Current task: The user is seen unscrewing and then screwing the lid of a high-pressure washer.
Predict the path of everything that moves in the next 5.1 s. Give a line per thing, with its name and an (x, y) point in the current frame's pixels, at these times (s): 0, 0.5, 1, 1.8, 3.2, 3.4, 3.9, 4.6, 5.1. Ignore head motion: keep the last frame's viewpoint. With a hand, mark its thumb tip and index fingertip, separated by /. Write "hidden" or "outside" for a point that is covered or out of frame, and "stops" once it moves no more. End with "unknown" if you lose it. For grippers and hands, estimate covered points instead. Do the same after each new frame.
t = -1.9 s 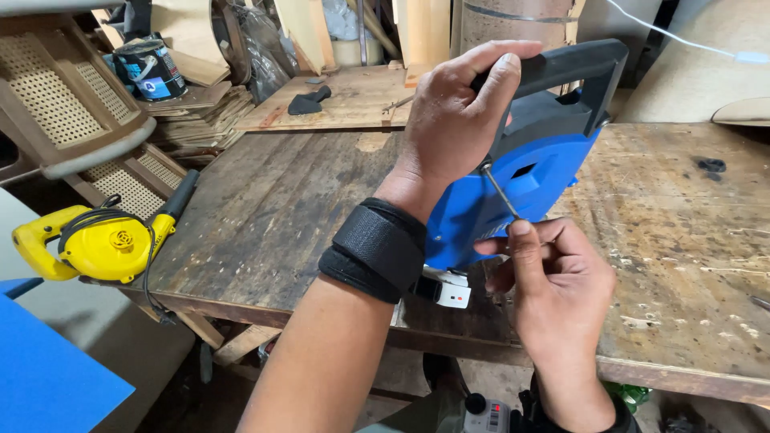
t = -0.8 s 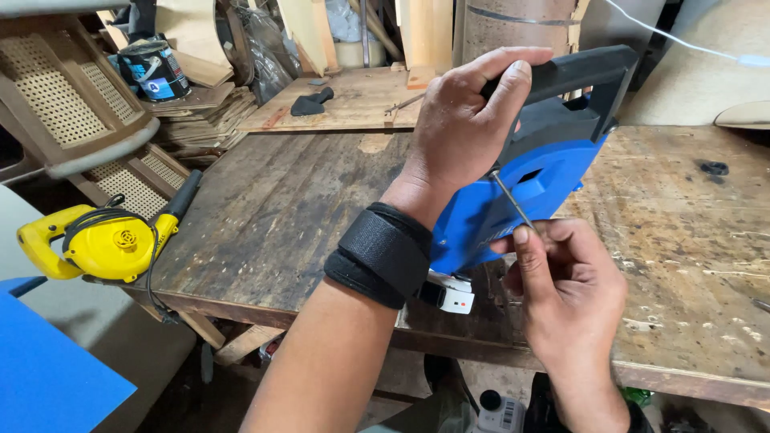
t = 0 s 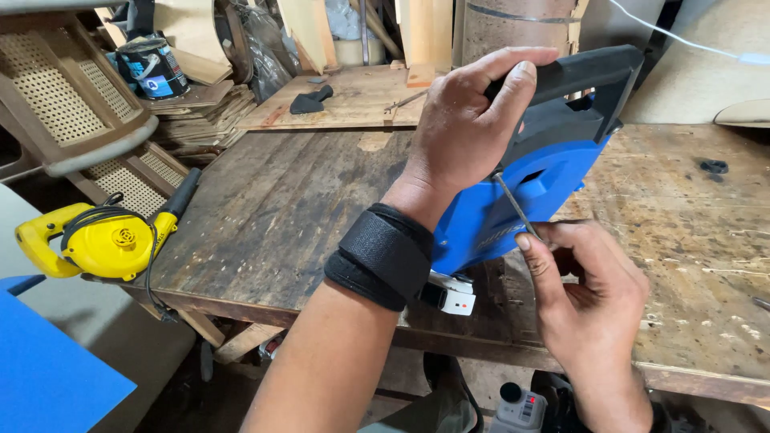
right hand: (525, 238)/(538, 236) (551, 231)/(553, 244) (530, 231)/(529, 252) (523, 233)/(535, 227) (544, 232)/(539, 244) (543, 230)/(538, 251) (530, 239)/(529, 245) (529, 242)/(542, 237) (542, 235)/(540, 245)

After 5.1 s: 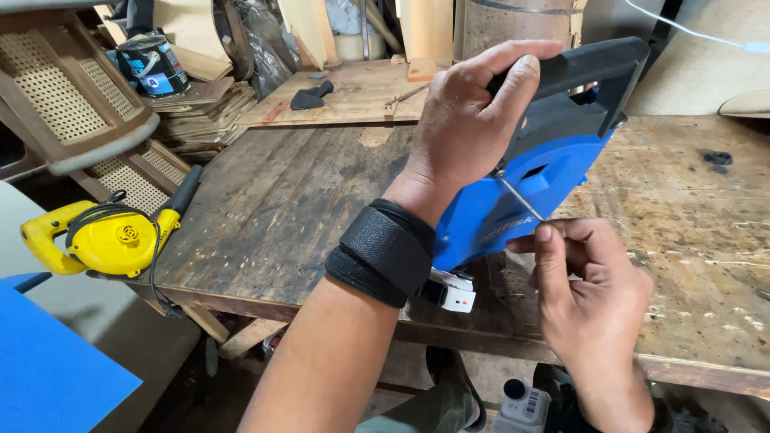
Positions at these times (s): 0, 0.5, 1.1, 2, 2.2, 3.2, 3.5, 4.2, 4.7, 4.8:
right hand: (545, 230)/(544, 240) (534, 230)/(531, 246) (530, 236)/(544, 233) (548, 230)/(548, 240) (544, 225)/(545, 238) (533, 237)/(549, 236) (534, 235)/(549, 232) (548, 230)/(549, 247) (551, 223)/(538, 249) (555, 221)/(541, 249)

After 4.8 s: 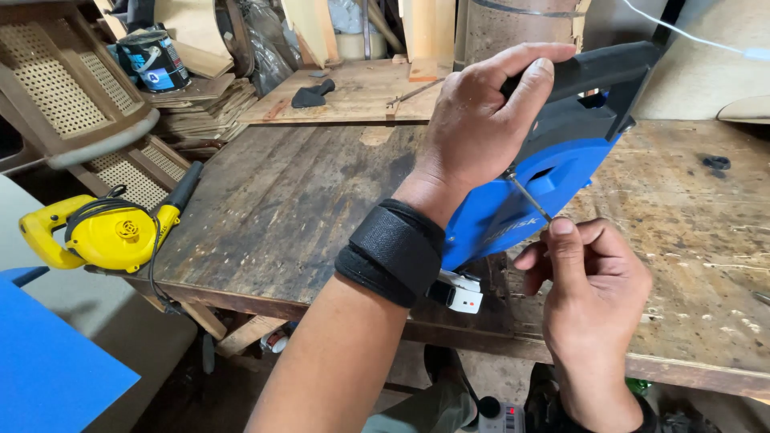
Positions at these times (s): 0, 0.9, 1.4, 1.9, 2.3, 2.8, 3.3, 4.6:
metal hex key: (532, 200) (524, 200) (524, 201) (518, 202) (539, 212) (541, 211) (535, 216) (525, 205)
right hand: (563, 220)/(547, 247) (539, 228)/(539, 250) (535, 232)/(552, 229) (526, 245)/(541, 234) (560, 241)/(571, 233) (564, 238)/(566, 242) (555, 241)/(561, 257) (542, 242)/(555, 236)

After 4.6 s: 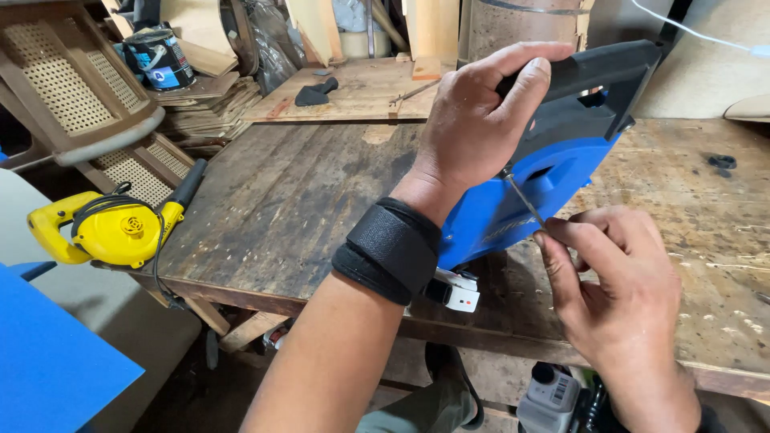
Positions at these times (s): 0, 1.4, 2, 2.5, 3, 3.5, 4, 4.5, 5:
metal hex key: (527, 203) (529, 203) (525, 204) (531, 206) (543, 219) (547, 221) (523, 204) (526, 208) (520, 204)
right hand: (544, 240)/(558, 234) (550, 234)/(547, 252) (538, 241)/(550, 244) (546, 241)/(558, 238) (574, 245)/(575, 239) (564, 255)/(572, 260) (537, 236)/(543, 255) (539, 243)/(549, 256) (538, 239)/(550, 235)

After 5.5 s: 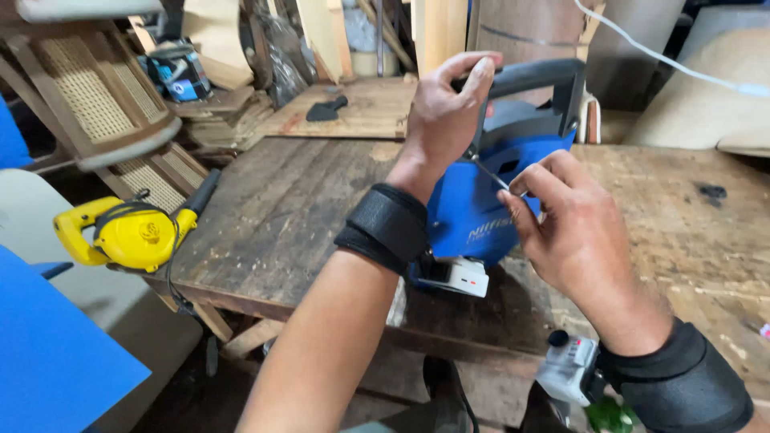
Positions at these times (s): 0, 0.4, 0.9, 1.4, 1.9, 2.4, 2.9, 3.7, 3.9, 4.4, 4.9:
blue Nilfisk pressure washer: (497, 183) (475, 184) (462, 183) (468, 185) (474, 189) (473, 189) (491, 194) (490, 187) (480, 184) (467, 181) (467, 181)
metal hex key: (493, 177) (487, 163) (478, 154) (483, 134) (477, 139) (467, 135) (475, 133) (473, 132) (469, 132) (463, 133) (458, 127)
left hand: (493, 62)/(504, 60) (460, 61)/(463, 70) (432, 116)/(406, 68) (480, 166)/(394, 121) (468, 172)/(418, 115) (461, 140)/(457, 111) (466, 139)/(465, 124) (461, 136)/(471, 119) (457, 133)/(461, 121) (452, 137)/(455, 125) (452, 133)/(454, 121)
right hand: (506, 194)/(518, 190) (496, 181)/(511, 176) (488, 161)/(502, 158) (499, 143)/(502, 145) (491, 144)/(499, 148) (475, 143)/(486, 147) (480, 142)/(489, 137) (469, 149)/(478, 139) (472, 144)/(481, 131) (468, 150)/(472, 131) (475, 141)/(472, 131)

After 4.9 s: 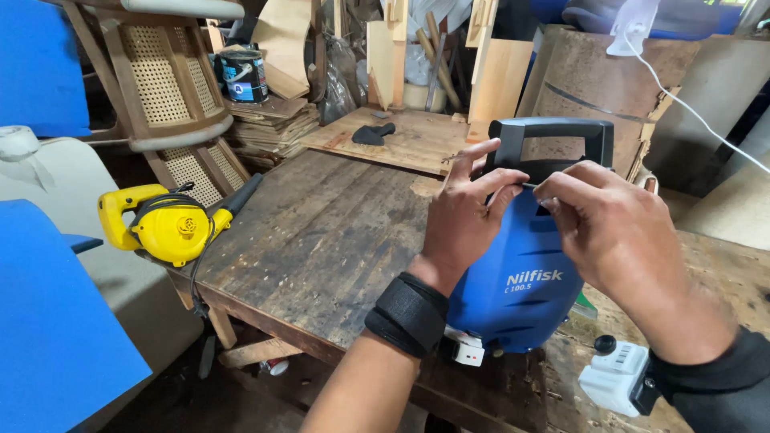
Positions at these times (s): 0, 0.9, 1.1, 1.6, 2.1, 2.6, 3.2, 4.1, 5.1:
blue Nilfisk pressure washer: (527, 243) (525, 242) (529, 242) (533, 244) (551, 236) (513, 167) (461, 218) (532, 255) (538, 296)
metal hex key: (531, 185) (530, 191) (531, 188) (533, 191) (565, 186) (506, 116) (492, 157) (650, 293) (665, 364)
left hand: (520, 188)/(524, 177) (515, 186)/(520, 177) (517, 186)/(522, 176) (519, 187)/(520, 179) (522, 226)/(476, 151) (508, 218)/(446, 172) (448, 241)/(415, 249) (488, 307)/(471, 255) (414, 279)/(400, 274)
right hand: (547, 204)/(545, 193) (539, 210)/(547, 202) (539, 191)/(564, 203) (543, 209)/(551, 198) (575, 197)/(582, 190) (522, 139)/(521, 127) (505, 155)/(503, 154) (664, 284)/(657, 289) (670, 349)/(666, 350)

